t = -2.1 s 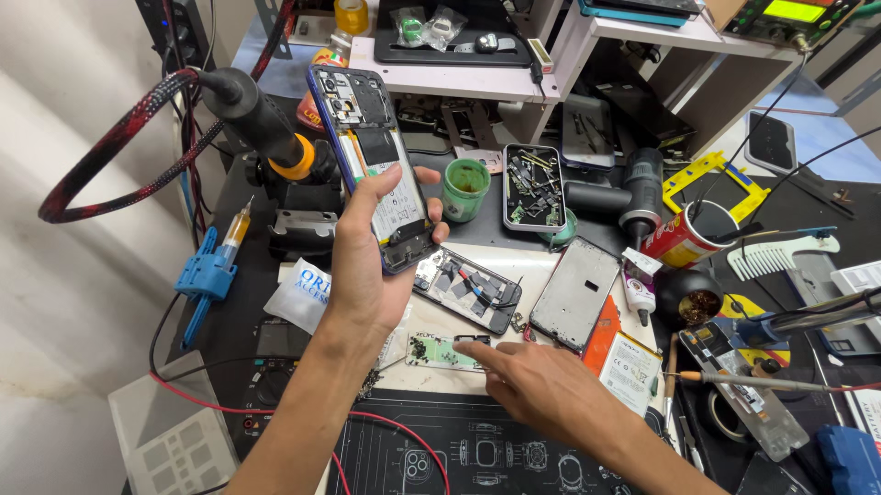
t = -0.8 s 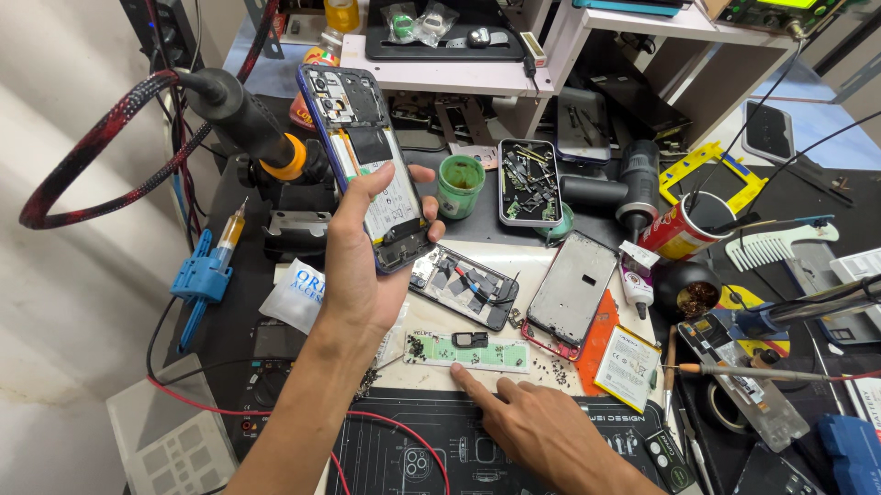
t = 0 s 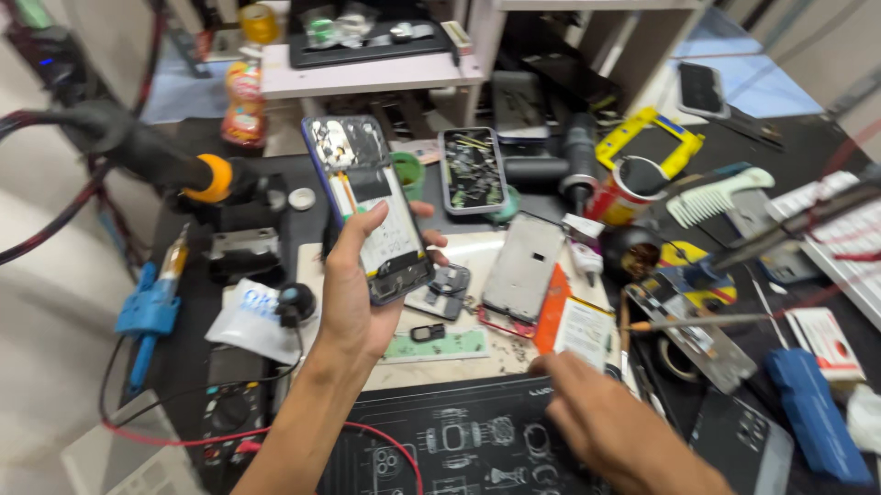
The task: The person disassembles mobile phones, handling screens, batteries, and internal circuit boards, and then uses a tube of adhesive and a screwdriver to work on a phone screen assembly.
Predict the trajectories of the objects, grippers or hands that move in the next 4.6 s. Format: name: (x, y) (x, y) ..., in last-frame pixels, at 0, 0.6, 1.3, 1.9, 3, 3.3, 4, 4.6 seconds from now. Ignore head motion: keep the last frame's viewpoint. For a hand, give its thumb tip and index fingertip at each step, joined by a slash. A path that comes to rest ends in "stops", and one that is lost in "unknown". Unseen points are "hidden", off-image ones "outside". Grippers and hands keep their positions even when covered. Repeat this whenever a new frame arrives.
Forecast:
opened phone with exposed battery and circuit board: (369, 209) (632, 332) (643, 355) (638, 361) (635, 358) (629, 365) (654, 404) (645, 405)
blue phone midframe: (363, 203) (629, 326) (640, 349) (632, 356) (629, 353) (624, 359) (651, 397) (642, 397)
left hand: (376, 210)/(416, 212) (595, 294)/(666, 320) (607, 318)/(679, 346) (601, 328)/(662, 353) (590, 322)/(661, 337) (592, 323)/(662, 354) (667, 410)/(638, 345) (656, 409)/(623, 345)
right hand: (557, 403)/(547, 372) (693, 408)/(693, 366) (707, 435)/(703, 405) (636, 462)/(649, 433) (654, 468)/(649, 436) (648, 476)/(639, 441) (698, 412)/(706, 390) (683, 408)/(702, 402)

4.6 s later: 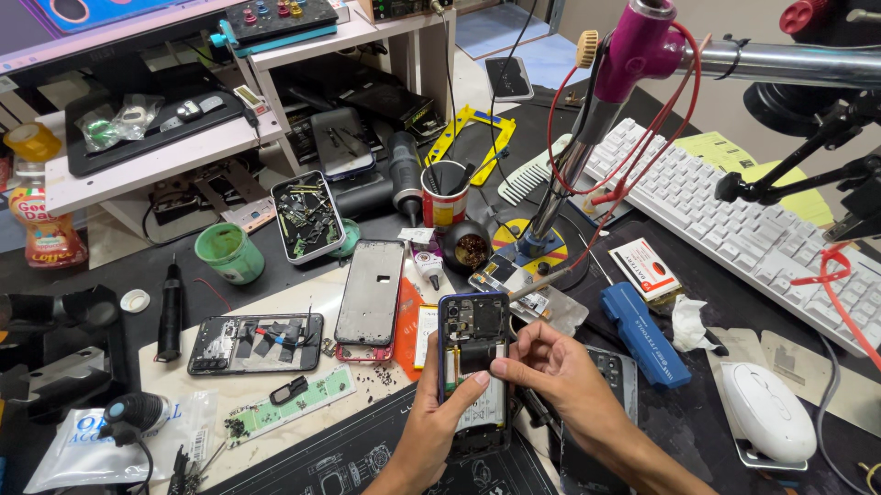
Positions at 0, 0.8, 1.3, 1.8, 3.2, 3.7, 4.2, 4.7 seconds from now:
opened phone with exposed battery and circuit board: (475, 375) (489, 386) (499, 396) (498, 395) (506, 395) (507, 397) stops
blue phone midframe: (471, 370) (484, 380) (494, 390) (493, 390) (501, 389) (502, 391) stops
left hand: (480, 376)/(453, 327) (498, 390)/(484, 337) (505, 400)/(478, 340) (506, 399)/(474, 341) (515, 401)/(503, 347) (512, 408)/(500, 353) (514, 403)/(497, 344) (515, 408)/(502, 353)
right hand: (501, 366)/(517, 354) (524, 341)/(525, 323) (532, 333)/(532, 321) (534, 335)/(532, 321) (536, 346)/(544, 315) (535, 349)/(542, 335) (531, 350)/(533, 329) (537, 340)/(546, 334)

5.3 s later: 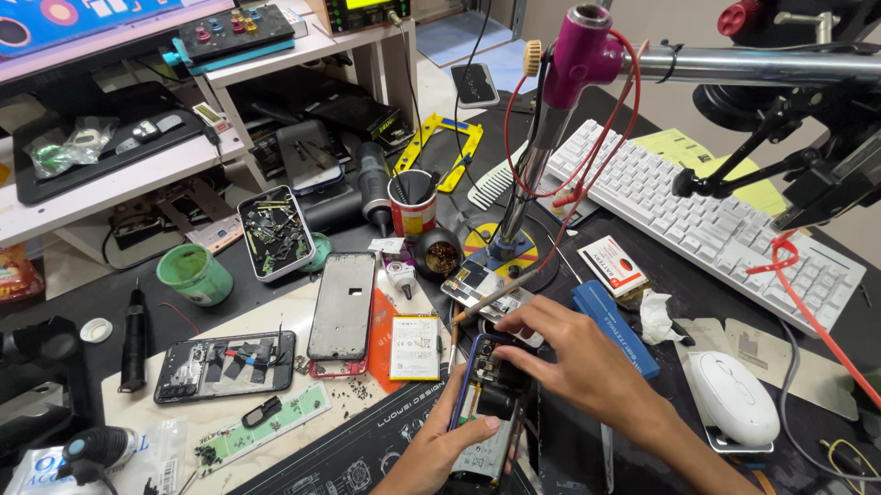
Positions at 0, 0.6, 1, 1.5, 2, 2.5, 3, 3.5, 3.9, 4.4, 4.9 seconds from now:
opened phone with exposed battery and circuit board: (487, 411) (493, 415) (492, 421) (480, 411) (473, 407) (473, 408) (479, 405) (451, 376) (437, 374) (434, 374) (445, 374)
blue phone midframe: (480, 406) (484, 410) (484, 415) (474, 405) (468, 402) (467, 402) (468, 401) (463, 392) (458, 394) (460, 390) (469, 398)
left hand: (491, 419)/(482, 363) (498, 425)/(497, 374) (502, 427)/(498, 370) (490, 420)/(472, 352) (482, 415)/(452, 349) (484, 416)/(460, 345) (494, 416)/(478, 349) (445, 418)/(454, 329) (427, 414)/(456, 337) (424, 413)/(457, 341) (432, 410)/(472, 345)
right hand: (503, 357)/(508, 329) (506, 357)/(511, 339) (507, 354)/(513, 341) (510, 353)/(512, 329) (504, 343)/(514, 343) (507, 343)/(513, 343) (503, 347)/(515, 323) (498, 355)/(481, 318) (488, 359)/(473, 324) (490, 356)/(476, 331) (502, 352)/(484, 333)

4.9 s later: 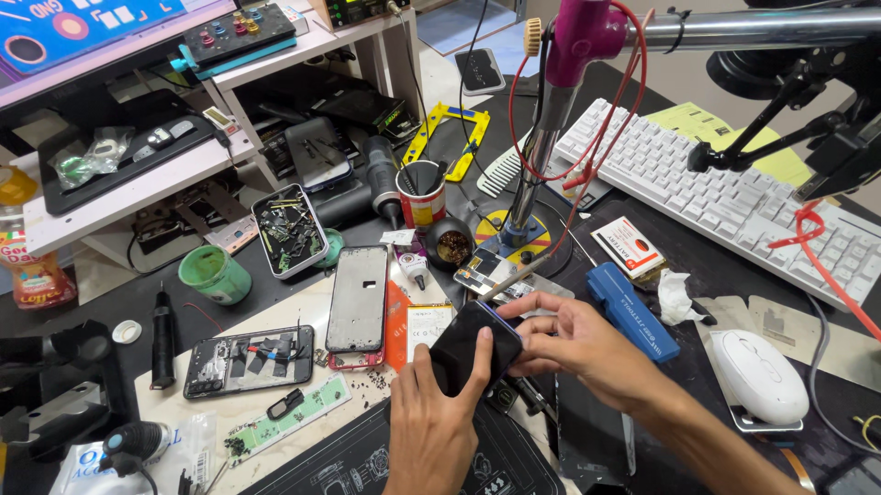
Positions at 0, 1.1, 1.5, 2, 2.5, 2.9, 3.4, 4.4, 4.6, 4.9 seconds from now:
opened phone with exposed battery and circuit board: (461, 362) (478, 382) (482, 387) (492, 401) (503, 411) (506, 415) (516, 419) (494, 394) (498, 386) (505, 369)
blue phone midframe: (486, 385) (474, 377) (477, 381) (494, 396) (462, 406) (470, 409) (484, 411) (439, 400) (438, 396) (420, 380)
left hand: (450, 398)/(487, 332) (485, 384)/(463, 337) (499, 392)/(479, 344) (467, 364)/(483, 342) (473, 378)/(509, 361) (478, 386)/(486, 346) (495, 400)/(503, 355) (428, 365)/(498, 360) (417, 364)/(462, 330) (396, 355)/(450, 318)
right hand: (517, 338)/(498, 320) (511, 329)/(502, 326) (511, 327)/(504, 313) (512, 331)/(493, 321) (510, 339)/(484, 341) (497, 381)/(493, 364) (504, 383)/(510, 370) (508, 333)/(508, 335) (513, 322)/(514, 327) (526, 312)/(523, 317)

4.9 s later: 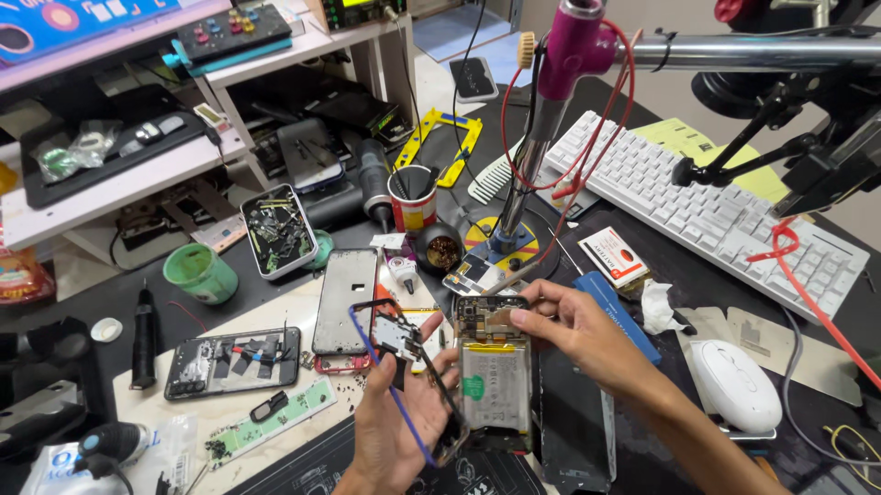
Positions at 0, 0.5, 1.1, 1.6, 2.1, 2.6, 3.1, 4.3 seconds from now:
opened phone with exposed battery and circuit board: (494, 373) (581, 331) (705, 280) (715, 280) (710, 281) (710, 285) stops
blue phone midframe: (410, 381) (447, 392) (616, 425) (615, 418) (614, 412) (628, 437) (637, 427) (632, 447)
left hand: (387, 355)/(441, 320) (445, 366)/(468, 333) (652, 425)/(569, 307) (634, 409)/(577, 295) (601, 467)/(587, 352) (623, 484)/(618, 361) (629, 419)/(606, 396) (641, 408)/(634, 433)
right hand: (516, 317)/(513, 321) (616, 263)/(609, 267) (771, 208)/(765, 209) (781, 207)/(770, 212) (769, 209)/(765, 213) (766, 213)/(762, 217) (760, 217)/(756, 221) (759, 217)/(753, 223)

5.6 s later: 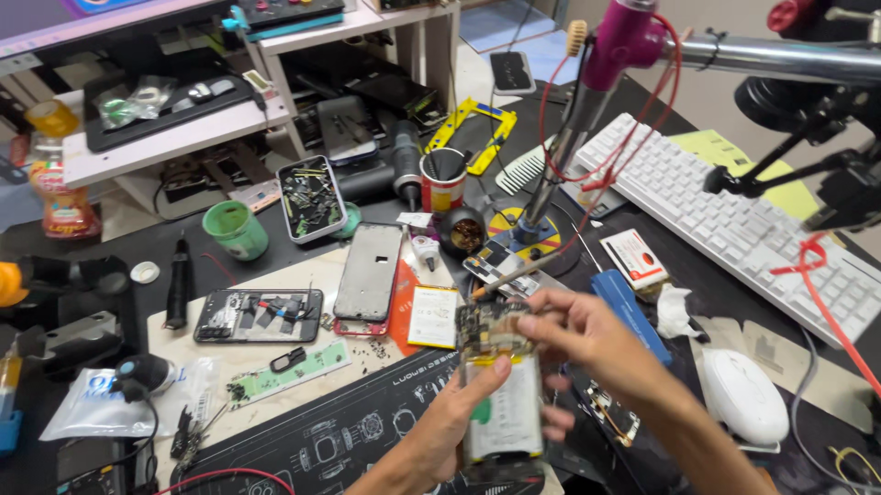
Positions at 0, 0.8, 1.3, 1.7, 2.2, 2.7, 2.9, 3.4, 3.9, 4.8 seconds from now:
opened phone with exposed battery and circuit board: (501, 392) (413, 387) (367, 371) (370, 375) (366, 373) (351, 374) (359, 373) (367, 363) (351, 363) (356, 356)
left hand: (500, 361)/(536, 360) (360, 347)/(448, 361) (322, 365)/(393, 354) (328, 370)/(401, 360) (324, 382)/(395, 357) (317, 387)/(377, 354) (317, 388)/(370, 350) (340, 377)/(386, 340) (333, 371)/(348, 327) (344, 362)/(374, 342)
right hand: (525, 326)/(517, 331) (435, 436)/(432, 404) (374, 417)/(381, 393) (377, 422)/(383, 406) (375, 419)/(390, 408) (378, 420)/(375, 391) (382, 420)/(382, 389) (380, 433)/(386, 412) (387, 424)/(391, 408) (385, 412)/(399, 407)

